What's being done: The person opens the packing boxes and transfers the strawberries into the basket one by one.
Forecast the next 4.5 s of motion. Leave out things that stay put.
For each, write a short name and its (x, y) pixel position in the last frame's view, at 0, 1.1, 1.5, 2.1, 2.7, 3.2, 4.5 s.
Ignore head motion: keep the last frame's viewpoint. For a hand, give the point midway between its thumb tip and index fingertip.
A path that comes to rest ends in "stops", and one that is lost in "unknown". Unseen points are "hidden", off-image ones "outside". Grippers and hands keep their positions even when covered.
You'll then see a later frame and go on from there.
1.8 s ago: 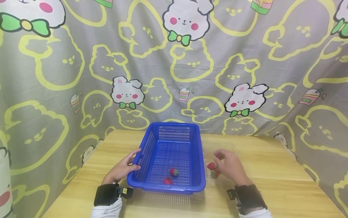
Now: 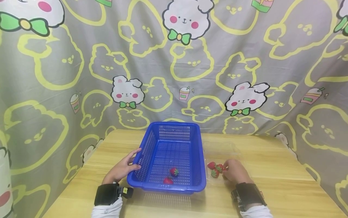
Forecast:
right hand: (226, 173) (226, 173) (226, 171) (226, 170) (225, 168) (225, 166) (224, 163)

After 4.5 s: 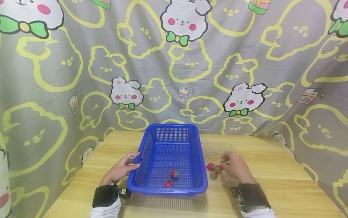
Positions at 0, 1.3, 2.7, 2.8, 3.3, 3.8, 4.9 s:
red strawberry: (223, 165) (221, 163) (214, 161) (213, 161) (208, 162) (202, 164) (193, 168)
right hand: (223, 163) (220, 160) (213, 160) (212, 160) (206, 162) (202, 164) (192, 170)

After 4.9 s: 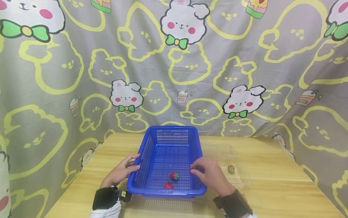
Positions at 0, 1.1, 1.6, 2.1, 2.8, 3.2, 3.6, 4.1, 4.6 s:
red strawberry: (193, 170) (188, 183) hidden hidden hidden hidden hidden hidden hidden
right hand: (192, 171) (190, 173) (196, 167) (208, 158) (217, 167) (217, 172) (218, 173) stops

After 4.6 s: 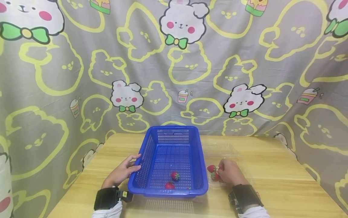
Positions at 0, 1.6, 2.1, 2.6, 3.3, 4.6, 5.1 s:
red strawberry: (221, 167) (222, 164) (221, 163) (221, 162) (220, 161) (216, 160) (214, 160)
right hand: (221, 173) (220, 167) (219, 166) (219, 165) (218, 164) (215, 162) (213, 163)

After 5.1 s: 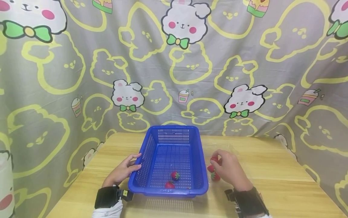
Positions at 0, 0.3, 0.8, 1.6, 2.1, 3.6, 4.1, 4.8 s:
red strawberry: (215, 160) (213, 160) (211, 160) (206, 162) (204, 163) hidden (183, 163) (183, 163)
right hand: (213, 163) (211, 163) (209, 164) (204, 165) (202, 166) (189, 175) (191, 172) (204, 163)

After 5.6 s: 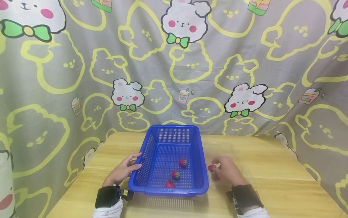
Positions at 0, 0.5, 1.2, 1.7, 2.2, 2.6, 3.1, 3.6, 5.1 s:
red strawberry: (216, 176) (216, 176) (216, 173) (216, 170) (216, 168) (215, 166) (214, 164) (214, 163) (212, 162)
right hand: (212, 169) (214, 177) (216, 176) (215, 174) (214, 172) (212, 169) (212, 167) (211, 166) (210, 164)

